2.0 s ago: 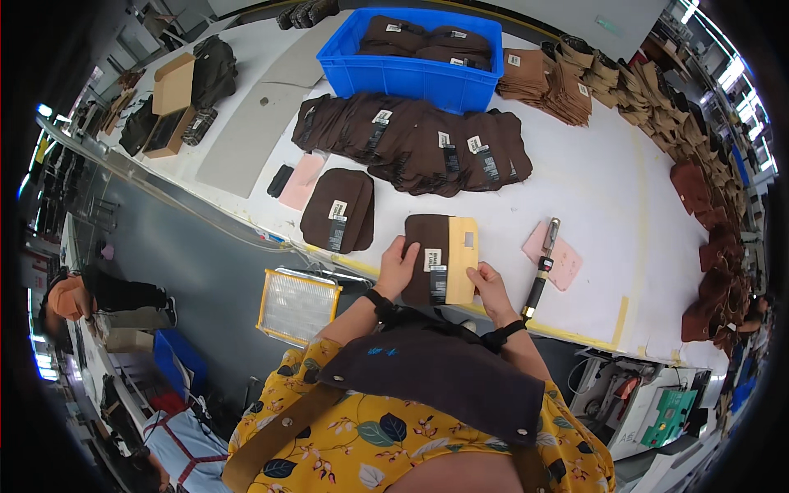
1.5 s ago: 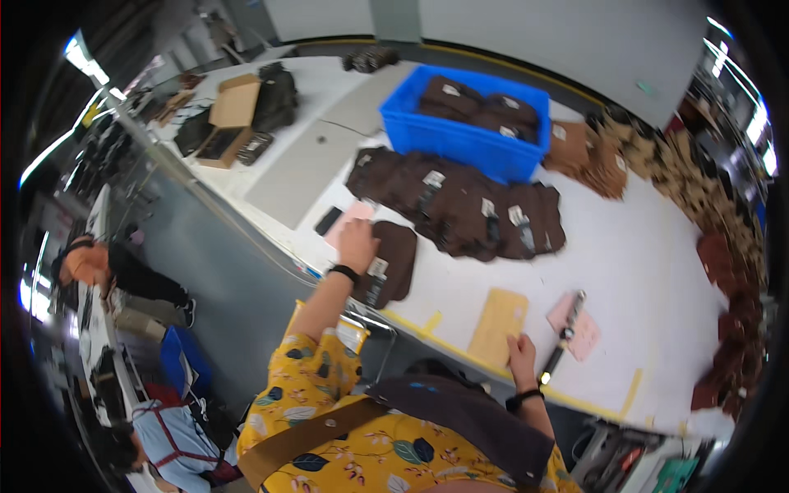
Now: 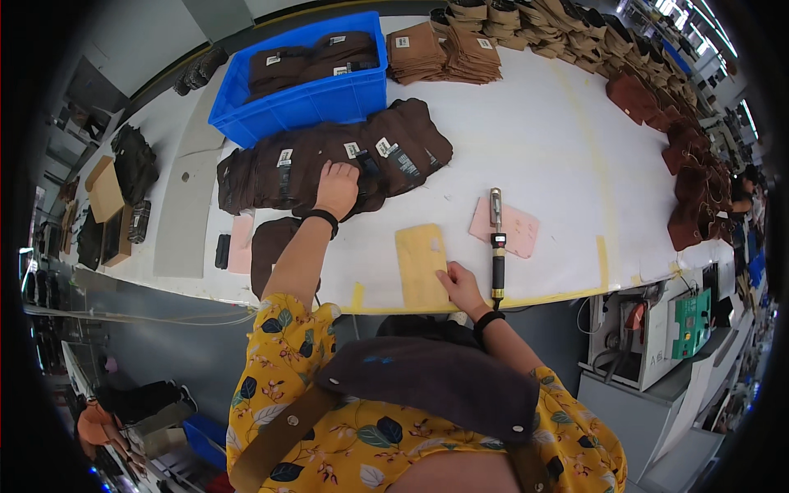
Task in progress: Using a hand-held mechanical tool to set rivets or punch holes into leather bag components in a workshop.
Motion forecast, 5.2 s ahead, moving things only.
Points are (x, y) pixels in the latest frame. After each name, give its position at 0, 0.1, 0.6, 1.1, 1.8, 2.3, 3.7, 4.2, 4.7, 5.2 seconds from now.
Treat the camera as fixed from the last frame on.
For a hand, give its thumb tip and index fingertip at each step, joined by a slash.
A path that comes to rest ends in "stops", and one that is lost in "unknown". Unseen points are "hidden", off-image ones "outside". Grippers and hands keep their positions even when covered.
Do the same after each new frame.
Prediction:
yellow card template: (422, 265) (423, 264) (452, 215) (436, 247) (420, 241) (429, 246) stops
metal-tipped hand tool with black handle: (497, 244) (497, 244) (497, 244) (497, 244) (497, 244) (497, 244) (444, 248) (437, 277) (433, 278) (437, 285)
dark brown labelled bag panel: (349, 164) (355, 171) (401, 247) (400, 254) (390, 244) (399, 247) (402, 252) stops
left hand: (354, 183)/(355, 177) (361, 190)/(361, 183) (413, 285)/(405, 273) (414, 276)/(398, 247) (403, 272)/(391, 242) (412, 281)/(401, 247) (421, 284)/(397, 246) (420, 298)/(422, 291) stops
right hand: (438, 272)/(439, 273) (440, 269)/(440, 272) (470, 225)/(470, 229) (452, 245)/(451, 246) (427, 232)/(415, 236) (454, 254)/(466, 240) (444, 263)/(453, 253) (440, 292)/(456, 294) (434, 292)/(451, 296) (439, 303)/(457, 306)

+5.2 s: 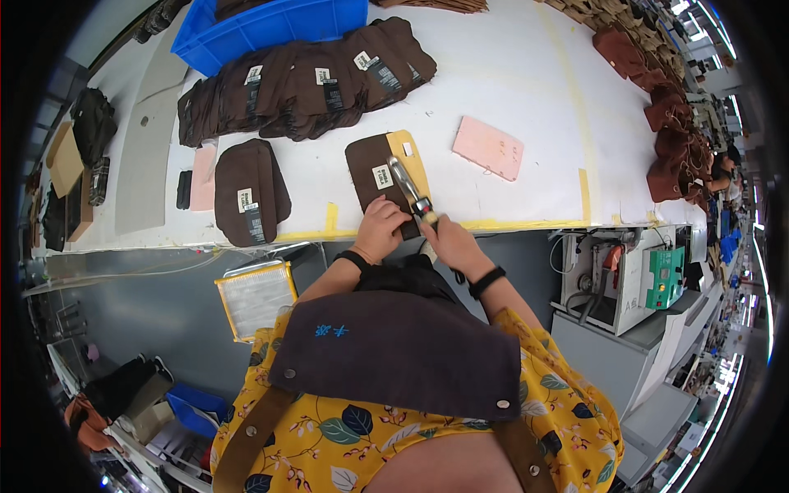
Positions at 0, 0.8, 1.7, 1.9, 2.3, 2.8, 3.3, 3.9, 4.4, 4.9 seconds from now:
metal-tipped hand tool with black handle: (420, 206) (416, 198) (425, 216) (431, 241) (408, 176) (423, 223) (418, 226) (410, 182) (434, 253) (407, 171)
right hand: (422, 227)/(440, 231) (413, 219)/(432, 224) (424, 235)/(442, 237) (431, 258)/(449, 261) (407, 197)/(425, 203) (425, 243)/(442, 246) (416, 246)/(434, 248) (408, 206)/(427, 211) (434, 274)/(452, 276) (404, 196)/(423, 203)

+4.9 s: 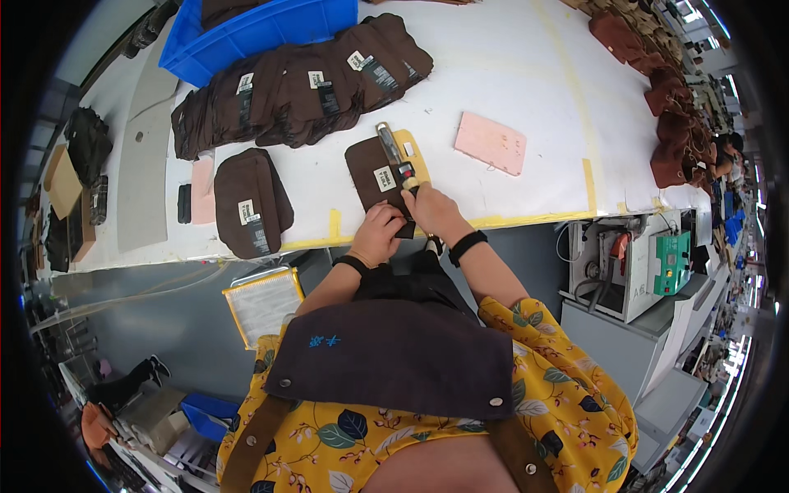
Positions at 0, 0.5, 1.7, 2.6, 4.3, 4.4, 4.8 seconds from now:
yellow card template: (413, 159) (413, 159) (413, 159) (414, 174) (408, 170) (413, 164) (423, 131)
metal-tipped hand tool with black handle: (406, 171) (436, 249) (407, 169) (487, 159) stops
dark brown labelled bag panel: (378, 179) (377, 180) (380, 178) (382, 181) (244, 206) stops
dark brown labelled bag panel: (314, 92) (314, 92) (314, 92) (314, 92) (319, 107) (325, 114) (370, 177)
left hand: (394, 235)/(403, 223) (394, 233)/(402, 223) (397, 232)/(402, 220) (381, 204)/(368, 186) (340, 121)/(335, 121) (347, 133)/(342, 133) (394, 205)/(375, 183)
right hand: (405, 197)/(425, 203) (437, 272)/(455, 273) (409, 196)/(427, 198) (405, 171)/(408, 173) (422, 166)/(422, 173) (428, 162)/(427, 168) (438, 129)/(439, 136)

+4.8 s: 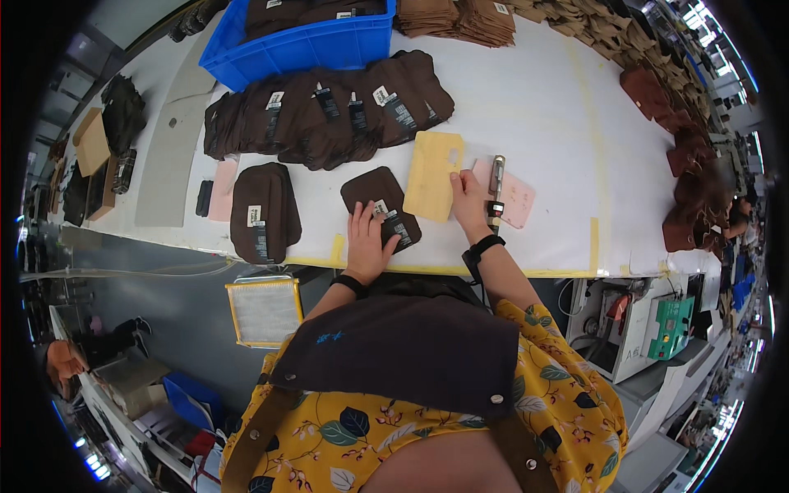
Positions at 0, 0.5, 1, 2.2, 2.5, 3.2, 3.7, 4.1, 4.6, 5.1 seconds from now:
yellow card template: (434, 176) (417, 206) (407, 207) stops
metal-tipped hand tool with black handle: (494, 207) (494, 207) (494, 207) (422, 242) (409, 214) (429, 269) (417, 233) (421, 246) (431, 270) (421, 244)
right hand: (453, 174)/(453, 180) (435, 195)/(435, 195) (418, 209)/(420, 192) (422, 258)/(439, 258) (408, 233)/(425, 235) (426, 284)/(444, 285) (416, 254)/(434, 255) (419, 264)/(437, 266) (434, 294)/(449, 293) (426, 270)/(442, 273)

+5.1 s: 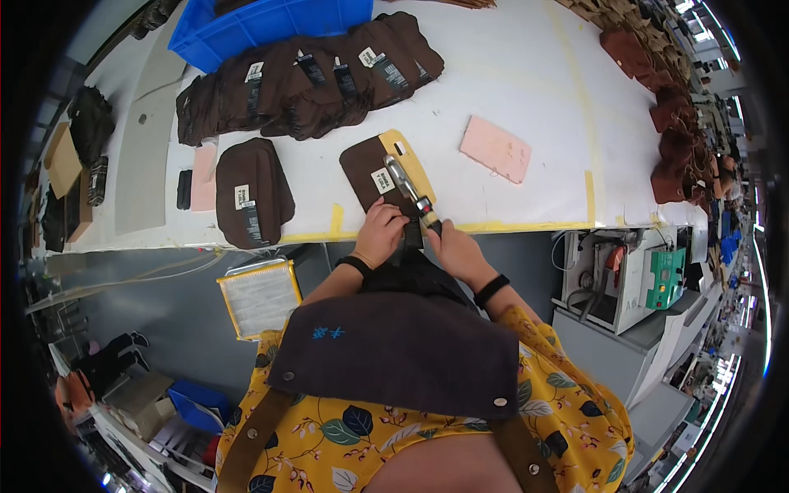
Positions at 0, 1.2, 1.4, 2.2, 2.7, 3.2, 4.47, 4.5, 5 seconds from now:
metal-tipped hand tool with black handle: (422, 206) (428, 218) (417, 200) (447, 249) (423, 208) (420, 216) (433, 239) (433, 239) (415, 198)
right hand: (430, 232)/(446, 234) (434, 244)/(451, 246) (424, 228)/(442, 231) (454, 274)/(469, 276) (429, 238)/(442, 238) (425, 245)/(440, 245) (437, 260)/(452, 262) (438, 262)/(453, 264) (422, 226)/(438, 229)

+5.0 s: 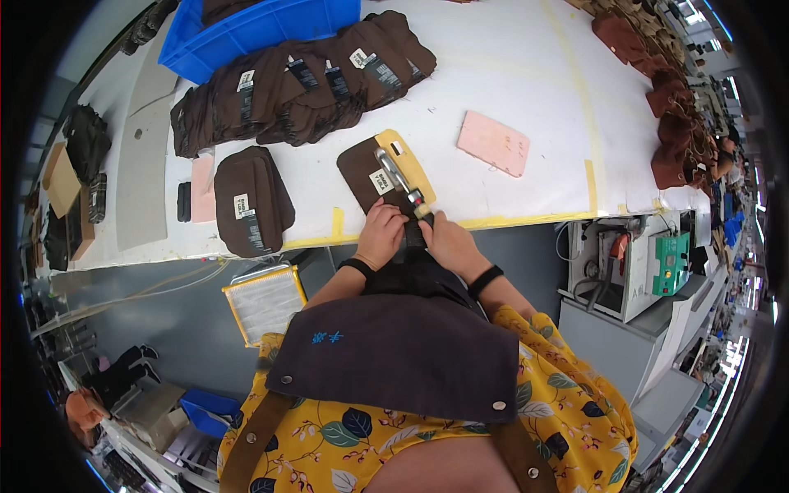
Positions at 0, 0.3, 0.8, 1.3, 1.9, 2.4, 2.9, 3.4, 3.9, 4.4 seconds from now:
yellow card template: (408, 164) (408, 164) (408, 164) (408, 164) (404, 172) (393, 171) (404, 162) stops
metal-tipped hand tool with black handle: (414, 197) (439, 243) (408, 183) (495, 178) (495, 153) stops
dark brown labelled bag panel: (375, 180) (375, 181) (376, 181) (377, 178) (380, 188) (321, 202) (242, 200) (251, 177) stops
dark brown labelled bag panel: (240, 94) (240, 94) (240, 94) (240, 94) (240, 94) (240, 94) (240, 94) (243, 92) (245, 94) (280, 55)
left hand: (402, 226)/(405, 220) (402, 225)/(405, 220) (402, 224)/(407, 219) (401, 209)/(394, 189) (386, 204)/(377, 189) (300, 194)/(295, 199) (240, 154)/(219, 144) (265, 118)/(250, 86) (256, 114)/(249, 99) (279, 68)/(271, 63)
right hand: (423, 224)/(439, 226) (447, 267)/(463, 269) (418, 211)/(434, 212) (491, 206)/(499, 213) (405, 173)/(406, 174) (409, 166)/(410, 172) (424, 162)/(428, 171) stops

